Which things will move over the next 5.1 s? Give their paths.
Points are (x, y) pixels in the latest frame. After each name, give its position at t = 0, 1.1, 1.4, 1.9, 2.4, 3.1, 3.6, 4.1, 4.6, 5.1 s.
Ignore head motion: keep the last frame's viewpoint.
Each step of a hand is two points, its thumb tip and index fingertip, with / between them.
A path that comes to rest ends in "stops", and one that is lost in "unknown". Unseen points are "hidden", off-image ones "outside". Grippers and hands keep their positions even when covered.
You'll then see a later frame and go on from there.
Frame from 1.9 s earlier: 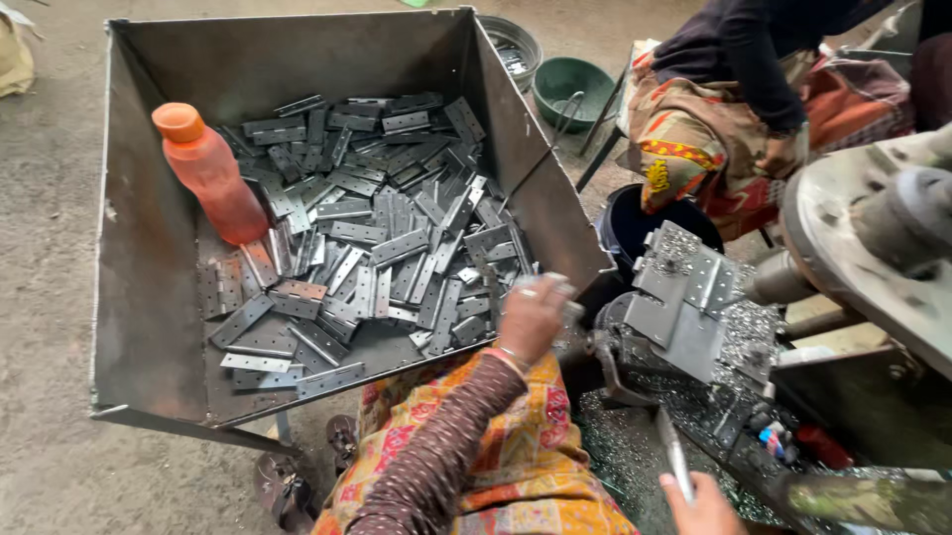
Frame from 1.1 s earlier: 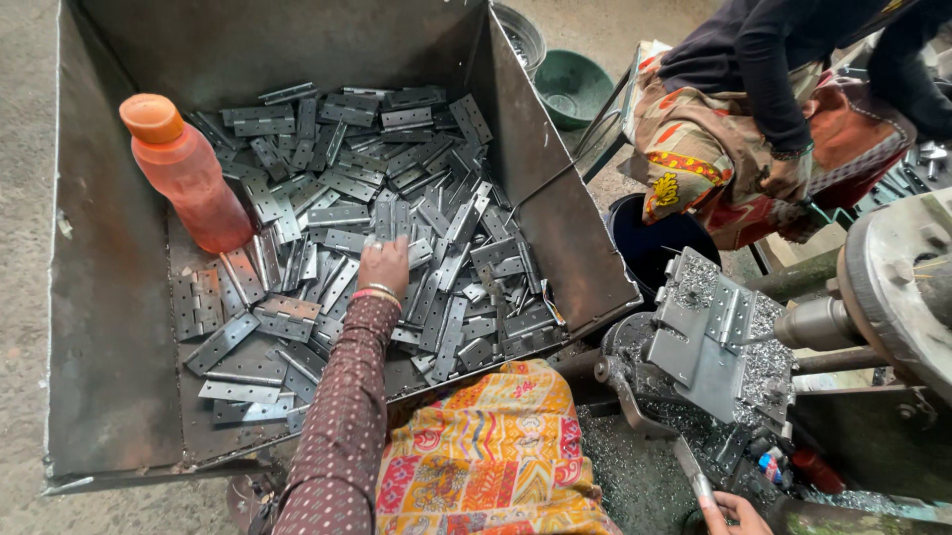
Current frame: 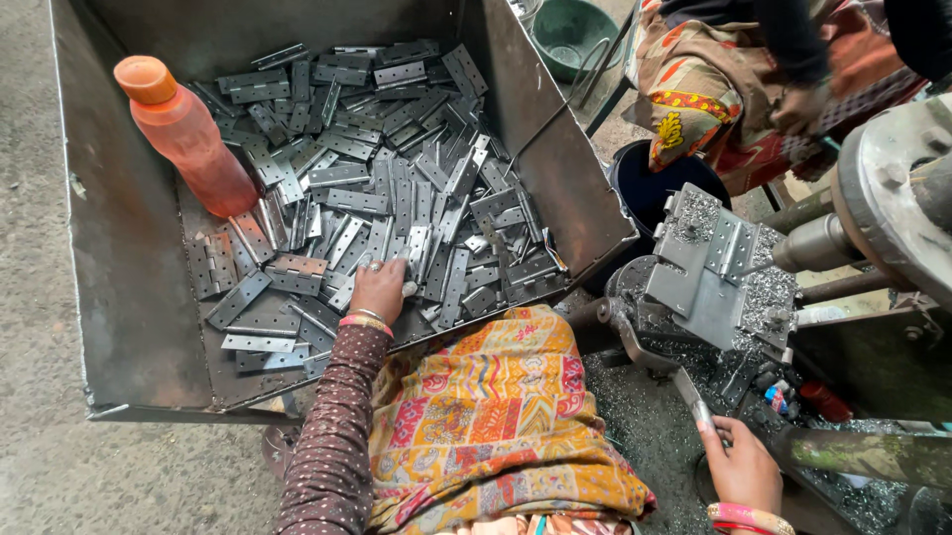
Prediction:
metal drill press lever: (692, 401) (696, 403) (696, 400) (699, 402) (699, 405) (672, 405) (668, 397) (644, 415) stops
steel hinge: (730, 247) (730, 247) (730, 247) (730, 247) (730, 247) (730, 247) (730, 247) (730, 247) (734, 220) hidden
steel hinge: hidden hidden hidden (434, 305) (424, 253) (686, 302) (696, 289) (699, 287) (698, 270) (701, 263)
left hand: (395, 285)/(401, 268) (423, 246)/(420, 227) (420, 251)/(405, 236) (440, 305)/(426, 285) (431, 265)/(421, 247) (678, 344)/(679, 300) (684, 323)/(683, 297) (689, 310)/(686, 290) (685, 297)/(681, 282) (676, 304)/(672, 292)
right hand: (704, 425)/(718, 423) (706, 427)/(717, 424) (706, 427)/(720, 425) (706, 423)/(719, 421) (701, 423)/(713, 421) (673, 421)/(687, 418) (664, 420)/(685, 413) (632, 437)/(647, 443) (634, 434)/(650, 437) (627, 440)/(643, 448)

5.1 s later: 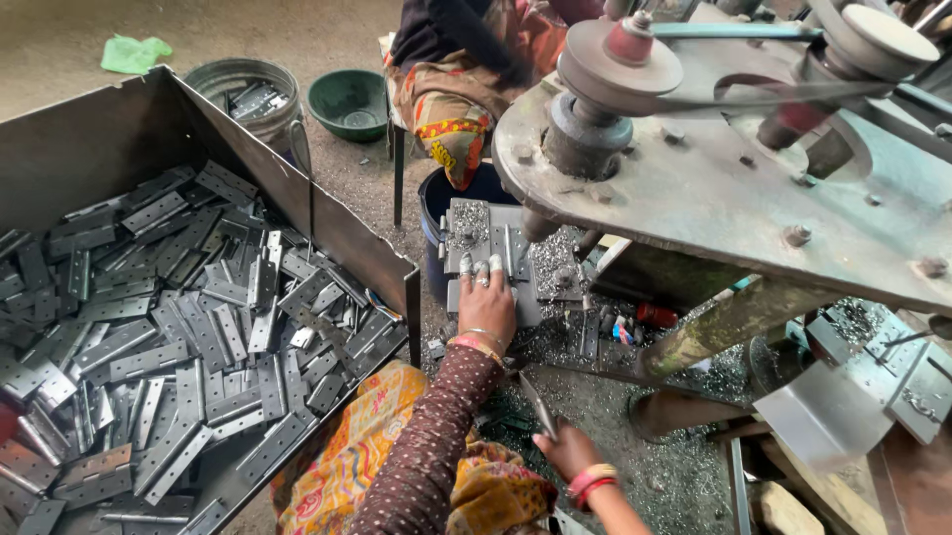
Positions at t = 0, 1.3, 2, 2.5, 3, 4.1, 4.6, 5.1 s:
metal drill press lever: (537, 404) (541, 375) (542, 375) (543, 377) (534, 404) (536, 410) (546, 405) (561, 380)
steel hinge: (509, 250) (510, 275) (508, 270) (517, 286) (510, 271) (510, 251) (516, 237) (505, 240)
left hand: (506, 294)/(501, 285) (519, 300)/(519, 277) (513, 311)/(507, 308) (522, 313)/(511, 292) (519, 295)/(506, 273) (511, 291)/(506, 275) (523, 291)/(521, 284) (294, 356)/(256, 346)
right hand: (536, 431)/(554, 430) (556, 390)/(574, 372) (556, 391)/(569, 381) (554, 390)/(566, 382) (537, 427)/(555, 422) (535, 435)/(552, 428) (547, 429)/(564, 429) (563, 411)/(580, 410)

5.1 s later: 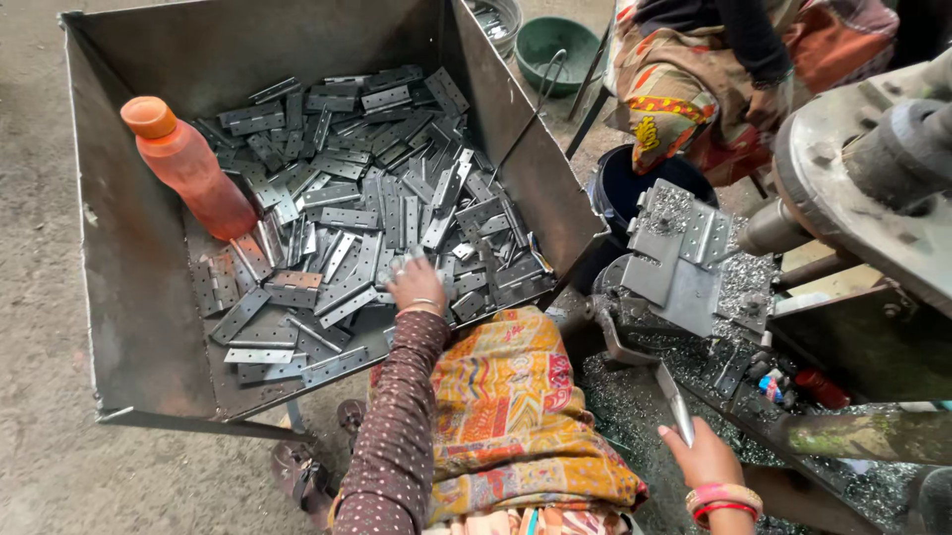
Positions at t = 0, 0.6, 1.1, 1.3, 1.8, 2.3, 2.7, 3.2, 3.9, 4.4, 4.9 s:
metal drill press lever: (674, 400) (662, 403) (648, 405) (648, 402) (645, 401) (644, 404) (639, 406) (640, 402) (657, 387) stops
steel hinge: (707, 238) (707, 238) (707, 238) (699, 231) (704, 226) (705, 221) (709, 205) hidden hidden hidden hidden
steel hinge: hidden (558, 233) (675, 310) (676, 283) (679, 279) (680, 273) (686, 257) (689, 240) (686, 273) (680, 284) (677, 304)
left hand: (445, 272)/(422, 251) (544, 250)/(544, 226) (663, 342)/(656, 307) (654, 312)/(657, 289) (657, 307)/(658, 289) (665, 300)/(662, 285) (667, 292)/(666, 282) (663, 291)/(659, 286) (654, 315)/(654, 303) (689, 308)/(685, 305) (666, 337)/(646, 313)
right hand: (665, 429)/(681, 437) (653, 430)/(677, 437) (636, 431)/(668, 430) (636, 431)/(664, 430) (638, 430)/(661, 438) (636, 433)/(653, 438) (629, 432)/(646, 439) (631, 431)/(653, 429) (668, 412)/(690, 410) (681, 403)/(713, 396) (679, 407)/(701, 401)

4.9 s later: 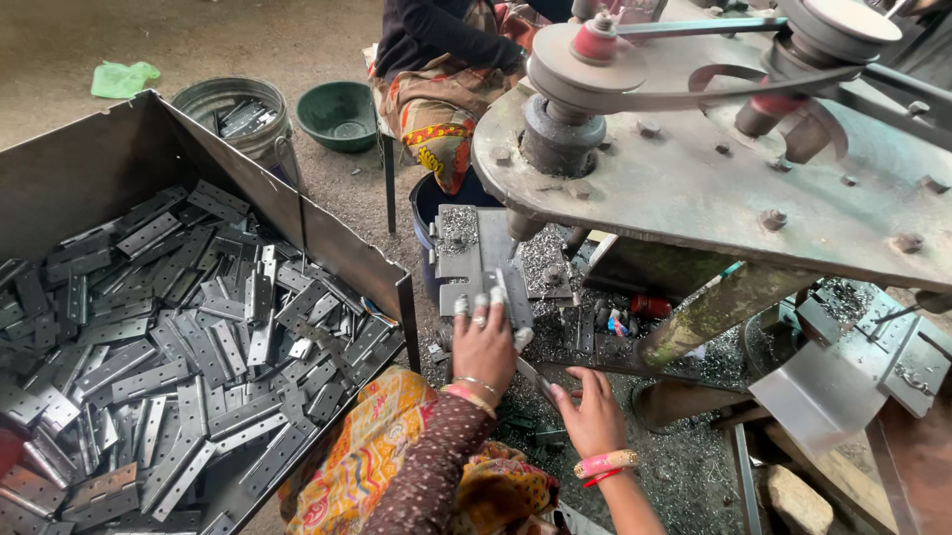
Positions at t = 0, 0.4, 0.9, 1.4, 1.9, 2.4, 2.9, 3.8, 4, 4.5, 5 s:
metal drill press lever: (535, 379) (530, 401) (534, 397) (538, 400) (544, 397) (562, 369) (561, 376) (538, 383) (536, 394) (536, 394) (538, 380)
steel hinge: (509, 297) (502, 273) (501, 258) (499, 247) (503, 233) (497, 235) (497, 235) (497, 235) (497, 219) (490, 208) (489, 203)
steel hinge: hidden hidden hidden hidden hidden hidden (228, 395) (506, 283) (507, 268) (501, 258) (502, 252)
left hand: (517, 327)/(495, 312) (503, 307)/(498, 295) (504, 286)/(500, 271) (506, 282)/(501, 269) (508, 279)/(505, 273) (337, 350)/(334, 330) (247, 403)/(245, 394) (514, 319)/(499, 307) (504, 298)/(499, 275) (511, 290)/(503, 285) (505, 290)/(499, 282)
right hand: (555, 384)/(570, 369) (533, 429)/(549, 422) (537, 422)/(550, 418) (543, 427)/(557, 424) (547, 425)/(565, 425) (562, 402)/(583, 403) (559, 404)/(580, 402) (539, 411)/(562, 405) (540, 421)/(554, 421) (542, 424)/(557, 416) (541, 416)/(559, 411)

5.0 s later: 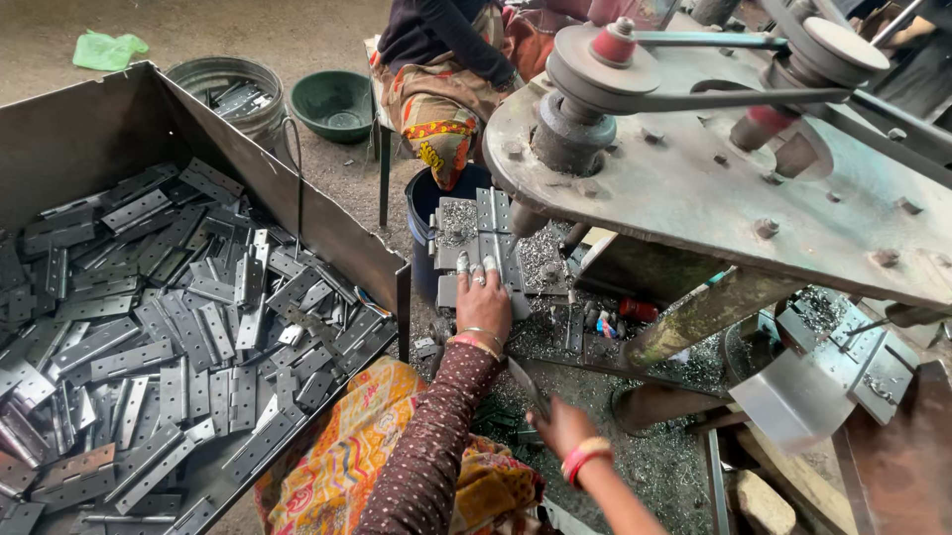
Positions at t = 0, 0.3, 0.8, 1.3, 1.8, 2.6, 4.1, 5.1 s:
metal drill press lever: (528, 386) (527, 400) (526, 398) (528, 403) (533, 384) (533, 381) (528, 394) (554, 380)
steel hinge: (500, 259) (501, 258) (498, 244) (501, 238) (527, 320) (494, 277) (499, 251) (504, 242)
left hand: (501, 296)/(496, 287) (502, 294)/(497, 290) (499, 289)/(495, 284) (499, 280)/(494, 277) (514, 341)/(513, 328) (493, 304)/(483, 287) (503, 285)/(497, 280) (411, 353)/(410, 336)
right hand: (530, 421)/(547, 417) (529, 426)/(545, 423) (528, 428)/(544, 426) (528, 432)/(544, 430) (549, 387)/(571, 368) (550, 392)/(567, 375) (532, 426)/(548, 420) (559, 411)/(578, 411)

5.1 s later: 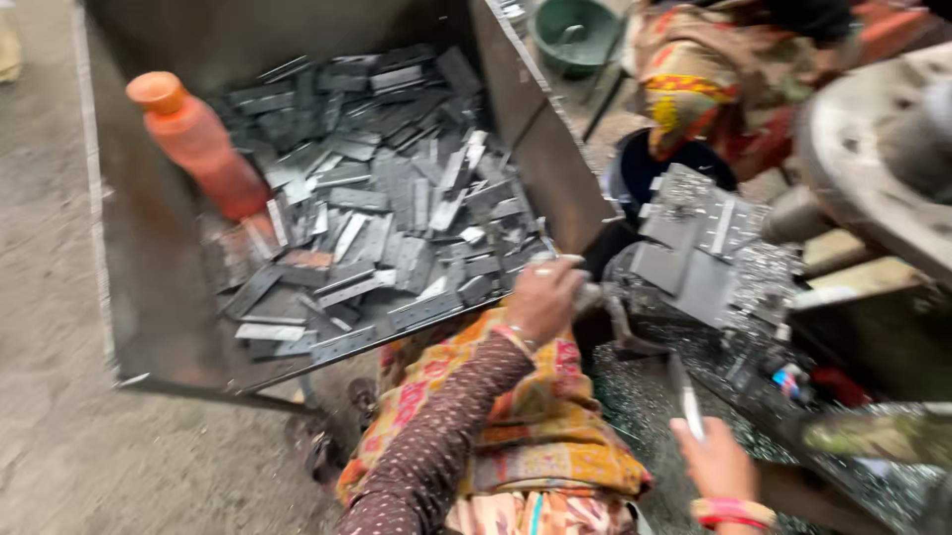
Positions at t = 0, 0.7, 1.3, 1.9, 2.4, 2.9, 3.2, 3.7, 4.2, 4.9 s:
metal drill press lever: (686, 394) (694, 394) (663, 387) (638, 403) (635, 409) (637, 407) (655, 396) (658, 386) (670, 383) (667, 393)
steel hinge: (723, 227) (723, 227) (723, 227) (729, 213) (727, 202) hidden hidden hidden hidden hidden
steel hinge: hidden (414, 279) (673, 287) (691, 269) (692, 257) (696, 243) (703, 228) (693, 258) (705, 277) (693, 279)
left hand: (570, 297)/(576, 281) (407, 294)/(409, 274) (678, 323)/(675, 284) (675, 295)/(678, 273) (681, 287)/(679, 271) (680, 280)/(679, 267) (679, 271)/(675, 266) (672, 299)/(671, 289) (708, 303)/(702, 295) (679, 309)/(681, 278)
right hand: (677, 425)/(696, 436) (684, 415)/(708, 408) (656, 410)/(681, 406) (630, 427)/(648, 428) (627, 430)/(647, 432) (628, 430)/(651, 429) (641, 430)/(661, 439) (660, 413)/(682, 412) (681, 401)/(720, 392) (670, 415)/(697, 405)

